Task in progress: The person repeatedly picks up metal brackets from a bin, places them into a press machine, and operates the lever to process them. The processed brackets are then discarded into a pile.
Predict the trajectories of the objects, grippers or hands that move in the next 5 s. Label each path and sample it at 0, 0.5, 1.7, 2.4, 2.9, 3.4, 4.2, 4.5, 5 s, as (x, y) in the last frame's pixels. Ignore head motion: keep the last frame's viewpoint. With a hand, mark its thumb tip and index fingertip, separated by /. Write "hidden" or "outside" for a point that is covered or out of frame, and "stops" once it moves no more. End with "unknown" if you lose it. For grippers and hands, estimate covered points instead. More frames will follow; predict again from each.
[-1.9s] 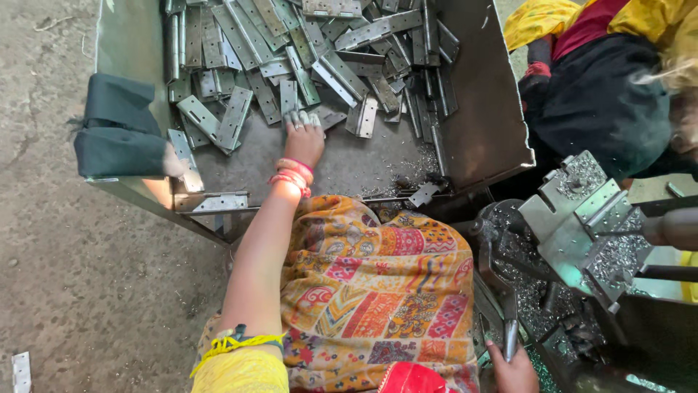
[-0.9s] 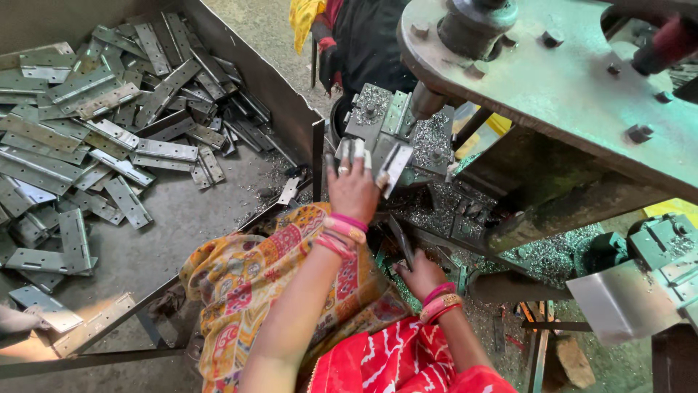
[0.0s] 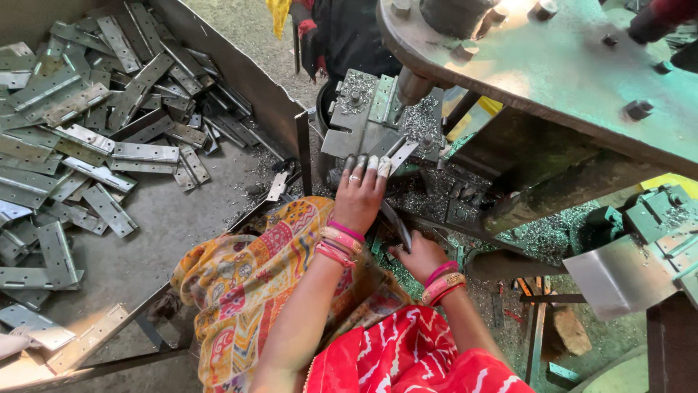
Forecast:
perforated steel hinge bracket: (396, 153) (394, 193) (450, 121) (469, 116) (431, 108) (441, 123) (445, 112) stops
left hand: (380, 187)/(381, 169) (368, 202)/(373, 185) (332, 234)/(323, 217) (319, 228)/(314, 212) (313, 231)/(308, 213) (313, 229)/(308, 212) (311, 235)/(307, 219) stops
right hand: (390, 250)/(413, 247) (401, 236)/(421, 213) (466, 120)/(468, 121) (486, 118)/(493, 111) (446, 106)/(461, 109) (456, 127)/(457, 124) (452, 122)/(461, 112) (438, 119)/(448, 108) (446, 120)/(457, 111)

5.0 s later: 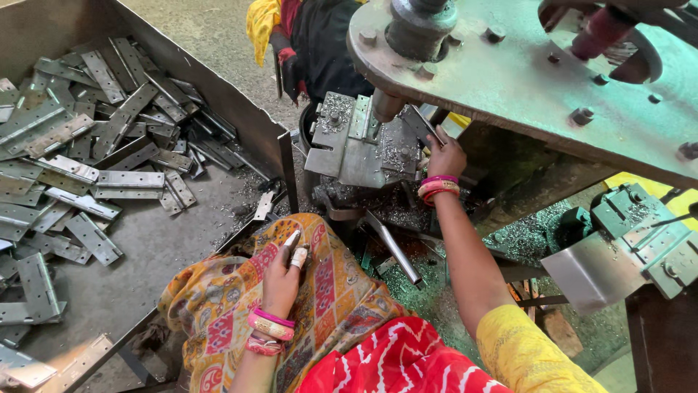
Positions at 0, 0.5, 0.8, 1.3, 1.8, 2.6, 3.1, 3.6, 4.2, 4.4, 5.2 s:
perforated steel hinge bracket: (423, 127) (424, 133) (415, 122) (427, 130) (431, 160) (394, 154) (426, 187) (407, 220) (389, 264) (369, 189) (388, 181)
left hand: (301, 253)/(294, 235) (300, 252)/(295, 242) (299, 252)/(293, 243) (303, 251)/(295, 235) (305, 252)/(299, 238) (306, 250)/(299, 236) (309, 250)/(302, 237) (341, 266)/(316, 232) (358, 277)/(373, 260) (354, 214)/(366, 194) (383, 182)/(383, 176)
right hand: (428, 134)/(438, 126) (429, 142)/(440, 136) (415, 126)/(425, 116) (432, 141)/(441, 132) (438, 174)/(447, 161) (416, 165)/(406, 150) (455, 201)/(443, 182) (426, 231)/(425, 212) (397, 277)/(414, 234) (380, 255)/(393, 229) (386, 252)/(386, 235)

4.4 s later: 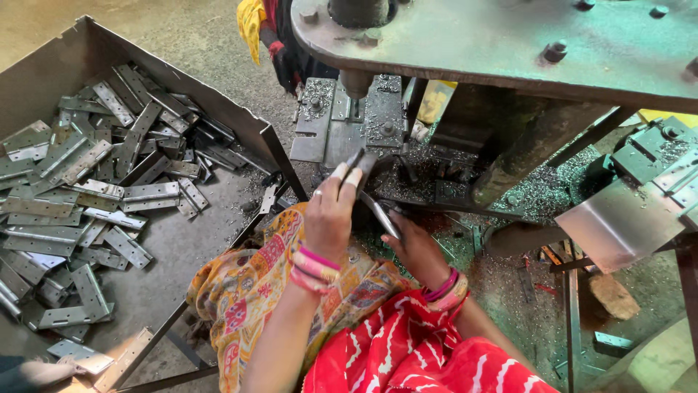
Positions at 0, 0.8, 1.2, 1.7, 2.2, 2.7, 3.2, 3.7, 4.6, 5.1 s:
perforated steel hinge bracket: (356, 168) (377, 158) (386, 154) (384, 168) (381, 171) (352, 136) hidden hidden (355, 151) (358, 136)
bent steel press lever: (382, 217) (384, 219) (393, 229) (374, 206) (376, 210) (379, 213) (383, 218) (396, 230) (385, 215) (389, 236)
left hand: (345, 195)/(353, 173) (376, 161)/(376, 155) (395, 162)/(393, 153) (410, 180)/(406, 174) (396, 191)/(395, 180) (354, 153)/(354, 139) (370, 170)/(370, 164) (392, 198)/(395, 181) (367, 182)/(352, 170) (362, 166)/(352, 157)
right hand: (382, 234)/(392, 207) (388, 231)/(387, 214) (390, 228)/(390, 216) (381, 252)/(380, 232) (390, 239)/(392, 225) (394, 235)/(392, 221) (394, 233)/(392, 217) (397, 232)/(394, 217) (386, 233)/(405, 230) (389, 256)/(402, 250)

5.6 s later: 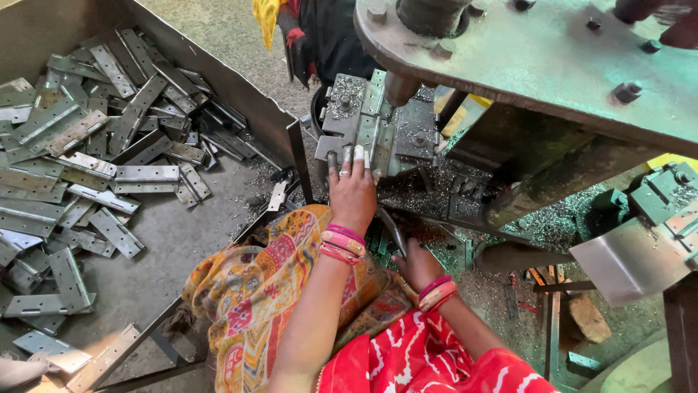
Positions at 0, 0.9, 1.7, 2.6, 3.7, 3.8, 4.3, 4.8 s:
perforated steel hinge bracket: (374, 145) (374, 120) (376, 110) (377, 100) (384, 161) (373, 149) (349, 143) (376, 141)
left hand: (371, 178)/(365, 172) (370, 157)/(363, 148) (371, 143)/(368, 141) (370, 131)/(369, 132) (373, 159)/(366, 150) (370, 146)/(359, 140) (384, 155)/(368, 135) (380, 171)/(370, 156)
right hand: (396, 259)/(411, 253) (384, 255)/(396, 246) (394, 251)/(408, 243) (390, 259)/(402, 248) (396, 245)/(407, 230) (396, 243)/(408, 229) (395, 244)/(406, 230) (396, 250)/(410, 241)

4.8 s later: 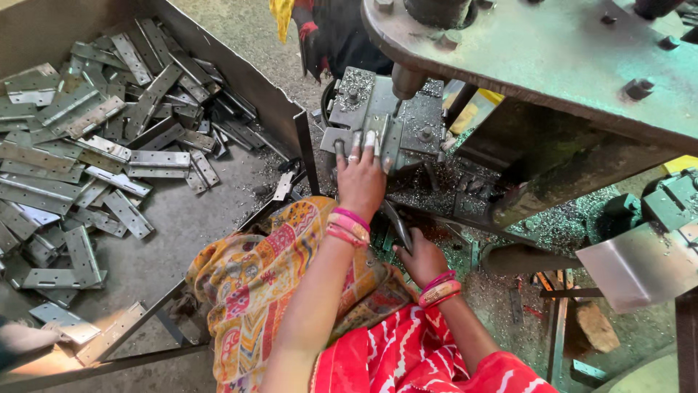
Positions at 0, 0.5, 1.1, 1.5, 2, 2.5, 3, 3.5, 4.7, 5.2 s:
perforated steel hinge bracket: (381, 140) (381, 143) (383, 130) (385, 113) (384, 101) (290, 173) hidden hidden hidden hidden
perforated steel hinge bracket: (129, 214) (129, 214) (129, 214) (129, 214) (129, 214) (129, 214) (129, 214) (134, 228) (372, 158) (373, 142)
bent steel press lever: (400, 229) (394, 244) (396, 244) (394, 242) (395, 241) (425, 236) (431, 235) (430, 233) (395, 231) (387, 245)
left hand: (384, 170)/(374, 154) (378, 163)/(370, 156) (382, 159)/(374, 153) (381, 152)/(379, 147) (382, 136)/(379, 136) (330, 175)/(323, 161) (139, 219)/(121, 223) (140, 246)/(135, 241) (376, 184)/(363, 168) (374, 167)/(365, 150)
right hand: (397, 250)/(412, 242) (392, 267)/(407, 251) (393, 264)/(408, 251) (389, 261)/(402, 254) (390, 262)/(404, 249) (415, 253)/(433, 246) (407, 247)/(424, 240) (410, 245)/(426, 234) (388, 254)/(410, 247) (383, 263)/(397, 253)

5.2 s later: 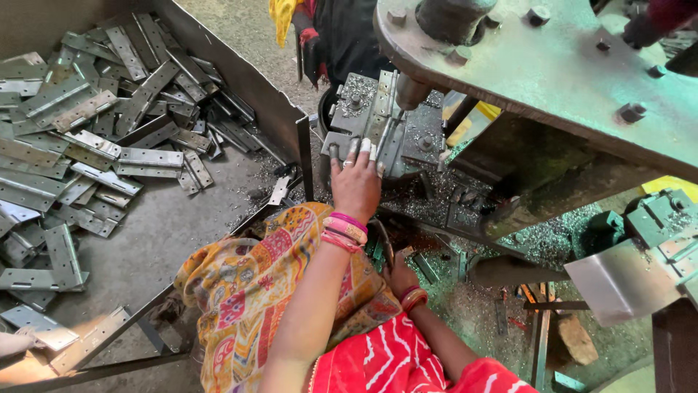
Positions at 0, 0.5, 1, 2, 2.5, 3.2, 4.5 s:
perforated steel hinge bracket: (382, 142) (387, 129) (388, 117) (387, 104) (383, 171) (365, 147) (382, 144)
bent steel press lever: (387, 247) (394, 241) (399, 235) (392, 245) (399, 233) (398, 232) (388, 243)
left hand: (382, 167)/(373, 150) (377, 156)/(374, 152) (382, 157)/(379, 151) (380, 133)/(377, 129) (373, 194)/(374, 179) (372, 166)/(352, 147) (378, 168)/(371, 153)
right hand: (384, 264)/(397, 255) (389, 262)/(404, 254) (397, 264)/(412, 258) (384, 262)/(396, 253) (398, 247)/(415, 232) (395, 249)/(408, 240) (382, 262)/(395, 255)

